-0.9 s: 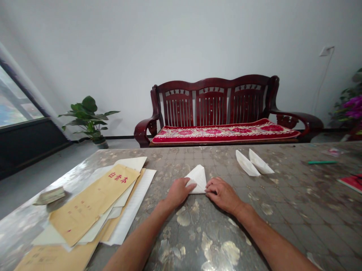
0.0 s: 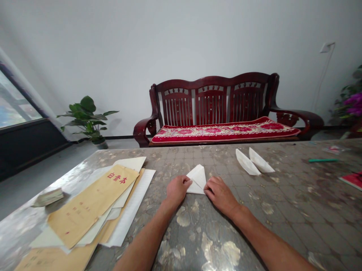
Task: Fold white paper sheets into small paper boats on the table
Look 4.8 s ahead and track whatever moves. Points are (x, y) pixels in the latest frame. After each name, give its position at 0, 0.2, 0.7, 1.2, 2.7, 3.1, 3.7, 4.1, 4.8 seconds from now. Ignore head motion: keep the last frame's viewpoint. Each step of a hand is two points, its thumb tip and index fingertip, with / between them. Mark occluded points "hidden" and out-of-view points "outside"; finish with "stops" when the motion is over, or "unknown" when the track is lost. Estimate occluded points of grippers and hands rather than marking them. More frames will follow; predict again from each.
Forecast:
white paper sheet being folded: (196, 181) (195, 181) (196, 180) (196, 181) (193, 181) (193, 181) (201, 189) (205, 188) (206, 188)
left hand: (190, 182)/(189, 185) (190, 181)/(189, 184) (189, 183)/(187, 183) (189, 183)/(188, 182) (178, 180)/(182, 174) (201, 195)/(200, 184) (203, 216)/(210, 202) (203, 215)/(211, 209) (203, 215)/(212, 211)
right hand: (206, 189)/(205, 192) (206, 190)/(201, 190) (204, 190)/(201, 192) (205, 190)/(200, 192) (208, 196)/(202, 198) (206, 195)/(204, 200) (214, 184)/(209, 183) (222, 178)/(215, 177) (227, 178)/(221, 179)

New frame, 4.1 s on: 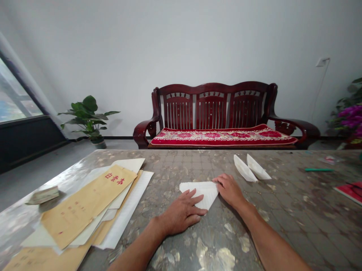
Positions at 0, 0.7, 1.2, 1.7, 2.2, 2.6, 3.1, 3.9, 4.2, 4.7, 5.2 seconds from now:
left hand: (199, 220)/(208, 214) (199, 219)/(208, 217) (199, 219)/(208, 215) (198, 219)/(208, 215) (202, 211)/(206, 210) (194, 199)/(195, 182) (190, 188)/(191, 185) (188, 190)/(188, 192) (198, 198)/(197, 188) (201, 203)/(204, 190) (201, 203)/(204, 190)
right hand: (219, 184)/(213, 182) (224, 183)/(219, 184) (222, 182)/(217, 184) (218, 186)/(212, 180) (214, 189)/(212, 189) (216, 189)/(212, 191) (215, 189)/(208, 189) (218, 193)/(211, 195) (218, 192)/(211, 196) (216, 192)/(212, 196) (220, 195)/(215, 197)

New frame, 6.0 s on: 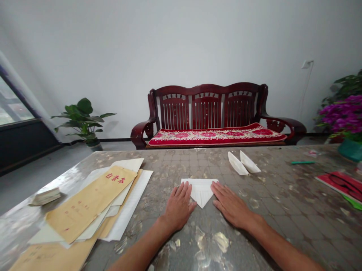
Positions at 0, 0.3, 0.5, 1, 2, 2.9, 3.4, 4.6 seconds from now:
white paper sheet being folded: (201, 190) (201, 191) (201, 193) (199, 195) (199, 184) (198, 184) (198, 184) (199, 178)
left hand: (194, 203)/(192, 188) (189, 187)/(187, 188) (192, 194)/(192, 179) (191, 192)/(191, 190) (188, 190)/(187, 197) (185, 188)/(190, 181) (204, 206)/(203, 190) (189, 188)/(195, 180)
right hand: (213, 202)/(209, 188) (215, 187)/(219, 188) (214, 190)/(211, 181) (214, 182)/(212, 180) (214, 185)/(215, 189) (215, 185)/(214, 180) (209, 192)/(205, 192) (216, 189)/(213, 175)

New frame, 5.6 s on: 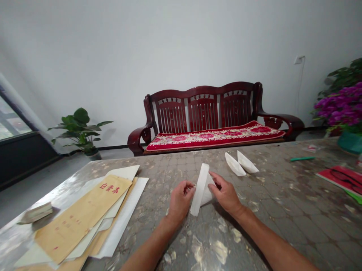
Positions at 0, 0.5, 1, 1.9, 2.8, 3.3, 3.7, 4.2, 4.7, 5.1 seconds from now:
white paper sheet being folded: (203, 190) (202, 191) (204, 183) (203, 185) (206, 189) (205, 212) (204, 212) (203, 218) (197, 200) (190, 190)
left hand: (195, 188)/(194, 187) (201, 181)/(203, 180) (201, 181)/(203, 181) (202, 187)/(205, 185) (203, 181)/(205, 182) (203, 179)/(203, 183) (203, 181)/(202, 184) (202, 181)/(200, 187) (186, 176)/(183, 180) (176, 183)/(173, 181)
right hand: (211, 185)/(208, 172) (210, 186)/(206, 172) (211, 181)/(209, 174) (207, 182)/(206, 184) (206, 180)/(209, 178) (210, 182)/(207, 184) (205, 182)/(207, 188) (204, 186)/(208, 192) (209, 189)/(206, 188) (204, 200)/(194, 188)

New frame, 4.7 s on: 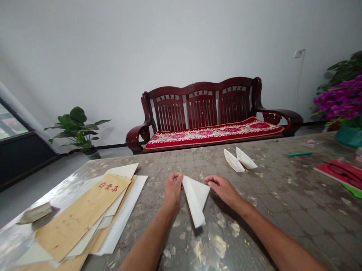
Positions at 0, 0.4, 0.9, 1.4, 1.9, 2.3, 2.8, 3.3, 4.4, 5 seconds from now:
white paper sheet being folded: (196, 197) (189, 187) (200, 179) (201, 181) (201, 182) (200, 181) (201, 181) (201, 183) (202, 187) (201, 189)
left hand: (184, 174)/(182, 177) (175, 181)/(172, 179) (190, 183)/(192, 180) (197, 183)/(196, 184) (197, 183)/(197, 184) (195, 181)/(196, 184) (197, 185)/(199, 185) (198, 185)/(198, 187) (198, 180)/(200, 182) (200, 179)/(202, 181)
right hand: (208, 186)/(204, 185) (203, 196)/(193, 185) (204, 182)/(203, 185) (201, 183)/(199, 185) (201, 184)/(198, 186) (204, 182)/(204, 183) (204, 182)/(203, 180) (203, 182)/(202, 185) (207, 180)/(205, 183) (204, 179)/(204, 185)

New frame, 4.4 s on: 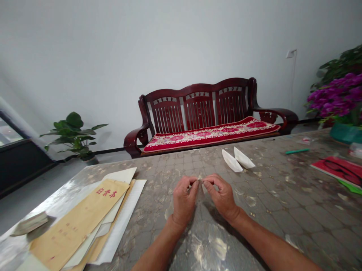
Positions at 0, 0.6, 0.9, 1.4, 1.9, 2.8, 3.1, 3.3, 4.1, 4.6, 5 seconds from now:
white paper sheet being folded: (201, 188) (200, 191) (201, 190) (200, 185) (200, 183) (201, 192) (199, 193) (200, 193) (199, 188) (202, 192) (198, 195)
left hand: (197, 182)/(199, 183) (198, 180)/(200, 182) (199, 180)/(200, 184) (195, 187)/(203, 189) (202, 194)/(202, 178) (203, 192)/(203, 178) (202, 193)/(202, 177) (203, 193)/(203, 177) (198, 189)/(193, 174) (193, 190)/(198, 180) (186, 191)/(195, 184)
right hand: (205, 182)/(203, 185) (202, 181)/(203, 186) (202, 182)/(204, 188) (206, 178)/(207, 181) (200, 184)/(200, 173) (200, 183)/(194, 176) (200, 184)/(194, 178) (198, 188)/(194, 176) (203, 187)/(195, 184) (207, 184)/(199, 179) (209, 189)/(199, 185)

